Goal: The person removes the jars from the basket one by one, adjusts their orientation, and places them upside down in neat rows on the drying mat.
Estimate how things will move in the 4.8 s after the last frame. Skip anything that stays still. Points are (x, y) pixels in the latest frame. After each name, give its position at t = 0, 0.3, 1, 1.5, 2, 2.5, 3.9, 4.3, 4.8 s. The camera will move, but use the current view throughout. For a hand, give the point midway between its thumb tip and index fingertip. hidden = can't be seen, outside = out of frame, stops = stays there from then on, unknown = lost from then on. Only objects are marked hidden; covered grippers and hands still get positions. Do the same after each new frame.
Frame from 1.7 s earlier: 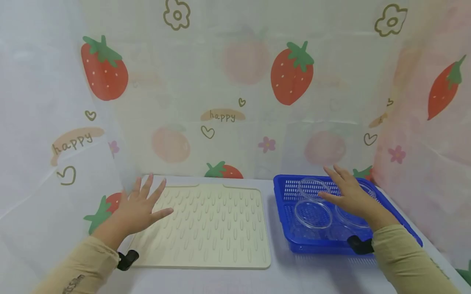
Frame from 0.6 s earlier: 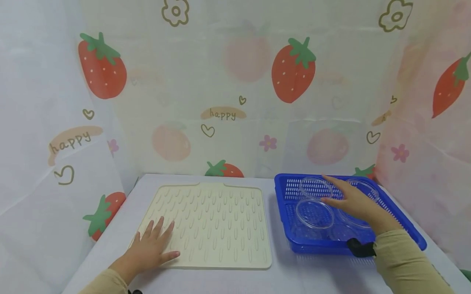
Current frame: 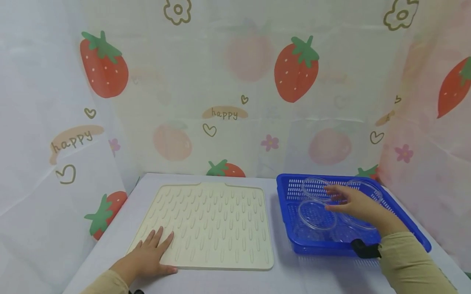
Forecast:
clear plastic jar: (315, 222) (315, 222) (315, 222) (310, 221) (309, 221) (308, 219) (306, 214) stops
right hand: (314, 195) (313, 202) (315, 209) (311, 203) (310, 208) (307, 212) (301, 201) (301, 203) (299, 204)

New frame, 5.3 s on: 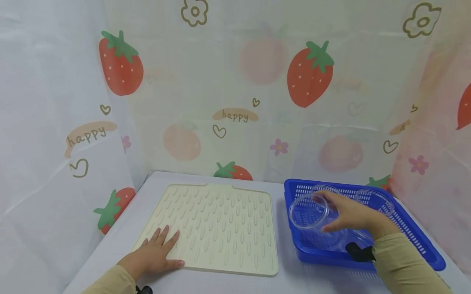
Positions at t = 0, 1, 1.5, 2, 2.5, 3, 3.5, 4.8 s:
clear plastic jar: (314, 220) (313, 201) (303, 192) (275, 193) (255, 203) (253, 207) (252, 205) (248, 184)
right hand: (307, 208) (307, 189) (295, 181) (270, 184) (251, 196) (245, 202) (247, 198) (269, 176)

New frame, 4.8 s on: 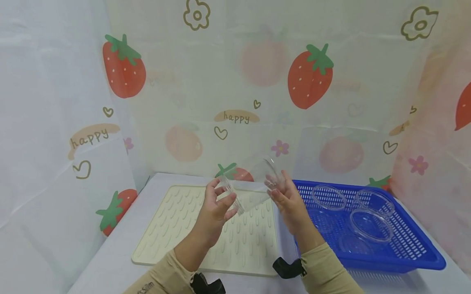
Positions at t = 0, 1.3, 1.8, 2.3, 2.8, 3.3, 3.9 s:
clear plastic jar: (250, 185) (255, 188) (256, 186) (253, 185) (243, 179) (216, 174) (194, 181)
left hand: (226, 182) (226, 193) (206, 212) (189, 233) (184, 244) stops
right hand: (271, 176) (267, 177) (266, 176) (262, 177) (250, 172) (221, 165) (199, 171)

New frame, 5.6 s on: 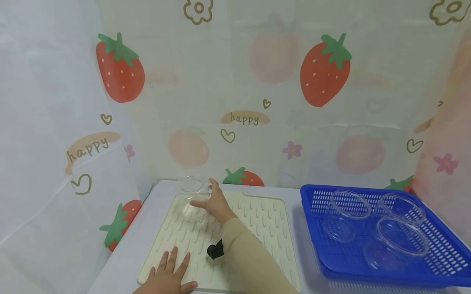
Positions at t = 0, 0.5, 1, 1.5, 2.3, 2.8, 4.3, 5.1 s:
clear plastic jar: (345, 216) (345, 216) (345, 216) (345, 216) (345, 216) (345, 216) (332, 215) (329, 213)
right hand: (201, 186) (207, 176) (228, 163) (278, 160) (339, 176) (346, 183) (333, 199) (327, 203)

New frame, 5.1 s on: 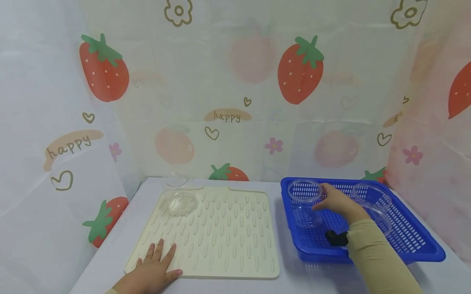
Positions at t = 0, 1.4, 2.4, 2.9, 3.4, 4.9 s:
clear plastic jar: (306, 203) (305, 197) (306, 192) (308, 182) (289, 180) (257, 216)
right hand: (305, 194) (301, 186) (301, 180) (302, 172) (284, 172) (249, 214)

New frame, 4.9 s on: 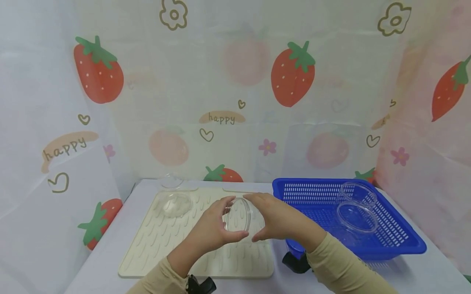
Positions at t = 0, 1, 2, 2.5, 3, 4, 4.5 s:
clear plastic jar: (250, 216) (242, 203) (240, 184) (245, 184) (245, 185) (245, 181) (243, 186)
left hand: (239, 209) (222, 195) (218, 187) (224, 191) (226, 196) (207, 216) (199, 234)
right hand: (243, 214) (267, 183) (257, 182) (255, 179) (256, 178) (252, 174) (247, 179)

